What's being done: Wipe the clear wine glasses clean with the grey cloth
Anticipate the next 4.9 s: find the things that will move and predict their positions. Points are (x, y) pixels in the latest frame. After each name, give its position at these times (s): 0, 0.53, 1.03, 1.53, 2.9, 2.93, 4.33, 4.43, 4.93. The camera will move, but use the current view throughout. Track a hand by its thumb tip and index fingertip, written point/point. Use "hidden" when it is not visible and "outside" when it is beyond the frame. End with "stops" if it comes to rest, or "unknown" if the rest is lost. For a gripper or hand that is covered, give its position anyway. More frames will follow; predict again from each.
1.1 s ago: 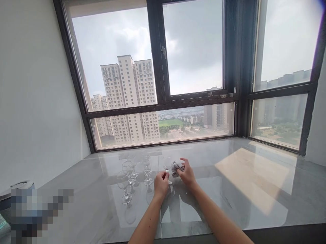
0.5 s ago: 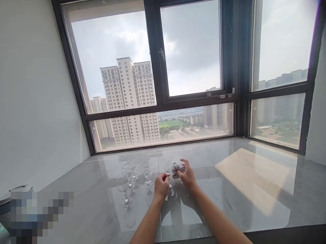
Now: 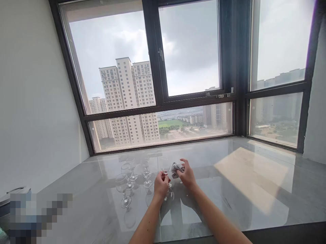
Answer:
grey cloth: (177, 169) (178, 170) (182, 170) (181, 170) (178, 168) (179, 168) (176, 170) (176, 171) (181, 164)
left hand: (170, 174)/(168, 177) (168, 171)/(165, 179) (172, 173)/(173, 176) (170, 170)/(171, 177) (170, 173)/(171, 174) (170, 173)/(171, 174) (165, 175)/(166, 170) (163, 175)/(162, 168) (167, 181)/(171, 173)
right hand: (179, 171)/(180, 161) (179, 171)/(180, 161) (183, 170)/(185, 161) (182, 172)/(183, 162) (180, 170)/(181, 160) (180, 170)/(181, 160) (178, 169)/(178, 162) (178, 169)/(177, 162) (183, 162)/(185, 158)

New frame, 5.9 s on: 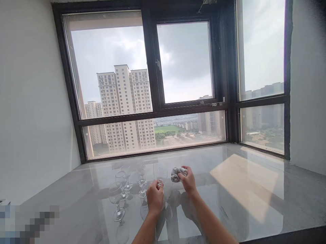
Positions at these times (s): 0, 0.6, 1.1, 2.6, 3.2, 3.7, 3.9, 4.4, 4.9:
grey cloth: (178, 174) (176, 176) (168, 189) (172, 187) (170, 181) (170, 184) (169, 184) (169, 184) (171, 182)
clear wine glass: (161, 180) (162, 183) (162, 177) (175, 171) (172, 167) stops
clear wine glass: (143, 194) (143, 194) hidden (147, 182) (152, 180) (155, 178) stops
left hand: (162, 184)/(163, 186) (164, 187)/(160, 178) (153, 183)/(148, 177) (149, 189)/(144, 181) (152, 185)/(151, 180) (157, 182)/(156, 179) (157, 182)/(156, 179) (157, 182)/(156, 180) (157, 182)/(157, 182)
right hand: (179, 173)/(182, 168) (178, 175)/(179, 169) (171, 190)/(167, 180) (177, 187)/(172, 180) (174, 182)/(170, 171) (174, 182)/(171, 171) unknown

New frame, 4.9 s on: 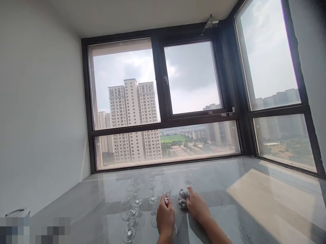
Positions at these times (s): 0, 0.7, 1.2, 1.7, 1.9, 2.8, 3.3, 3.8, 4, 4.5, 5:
grey cloth: (183, 199) (178, 199) (187, 190) (192, 186) (191, 187) (178, 214) (173, 220) (176, 210) (179, 207) (181, 204) (177, 207)
clear wine glass: (167, 193) (168, 195) (176, 197) (174, 195) (173, 195) (174, 193) (173, 194) (184, 193) (189, 191) (193, 190) (194, 190)
left hand: (168, 198)/(169, 198) (167, 200)/(168, 197) (175, 203)/(177, 202) (174, 200)/(176, 208) (173, 200)/(176, 207) (152, 203)/(156, 194) (153, 199)/(156, 192) (155, 199)/(158, 193) stops
right hand: (190, 198)/(187, 188) (183, 197)/(179, 186) (189, 186)/(190, 179) (194, 185)/(197, 178) (193, 187)/(196, 178) (184, 219)/(173, 200) (181, 220)/(172, 203) (185, 210)/(180, 201) (188, 209)/(184, 197) (190, 206)/(188, 193) (182, 212)/(179, 193)

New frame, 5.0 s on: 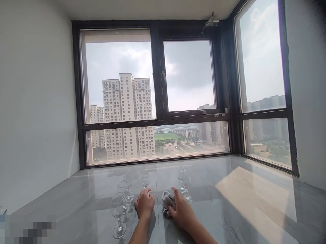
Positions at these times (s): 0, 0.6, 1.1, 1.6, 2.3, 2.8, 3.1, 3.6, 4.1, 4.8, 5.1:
grey cloth: (169, 202) (171, 198) (177, 197) (181, 205) (181, 204) (190, 201) (192, 203) (213, 204) (219, 202) (221, 204) (223, 203)
clear wine glass: (145, 182) (146, 183) (150, 183) (154, 183) (172, 197) (173, 201) (175, 200) (170, 196) (194, 201) stops
clear wine glass: (118, 214) (118, 214) (118, 214) (118, 214) (118, 214) (118, 214) (118, 214) (118, 214) (118, 214) (118, 214) (123, 207)
right hand: (173, 207)/(171, 189) (176, 207)/(172, 184) (179, 205)/(181, 185) (182, 204)/(183, 199) (184, 207)/(183, 200) (193, 201)/(194, 199) (195, 201)/(196, 199) (218, 205)/(217, 201) (222, 203)/(225, 201) (223, 203)/(230, 205) (224, 203)/(231, 205)

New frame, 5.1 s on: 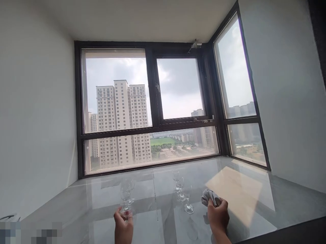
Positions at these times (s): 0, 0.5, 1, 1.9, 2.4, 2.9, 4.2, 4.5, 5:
grey cloth: (210, 198) (208, 201) (176, 211) (207, 205) (205, 205) (206, 205) (206, 205) (206, 205) (208, 202)
clear wine glass: (125, 209) (161, 205) (164, 207) (165, 208) (166, 194) (166, 184) stops
clear wine glass: (126, 195) (126, 195) (126, 195) (126, 195) (126, 195) (126, 195) (166, 199) (169, 193) (175, 201)
left hand: (130, 211)/(122, 209) (163, 207)/(161, 200) (166, 208)/(164, 204) (168, 210)/(167, 218) (168, 199)/(167, 207) (163, 194)/(163, 190) (169, 201)/(166, 202) (172, 197)/(172, 200) (173, 206)/(175, 210)
right hand: (211, 197)/(216, 199) (211, 200)/(216, 201) (179, 214)/(178, 209) (208, 203)/(210, 202) (209, 204)/(208, 202) (209, 204)/(209, 203) (209, 204)/(209, 203) stops

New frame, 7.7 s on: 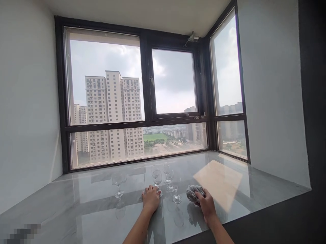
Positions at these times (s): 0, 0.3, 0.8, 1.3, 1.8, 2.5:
grey cloth: (195, 194) (195, 195) (194, 196) (194, 195) (192, 196) (195, 200)
clear wine glass: (119, 184) (119, 184) (117, 186) (138, 182) (179, 194) (180, 197)
left hand: (158, 192)/(158, 191) (145, 189)/(147, 190) (120, 190)/(115, 185) (137, 187)/(140, 186) (173, 201)/(178, 198) (173, 205)/(175, 209)

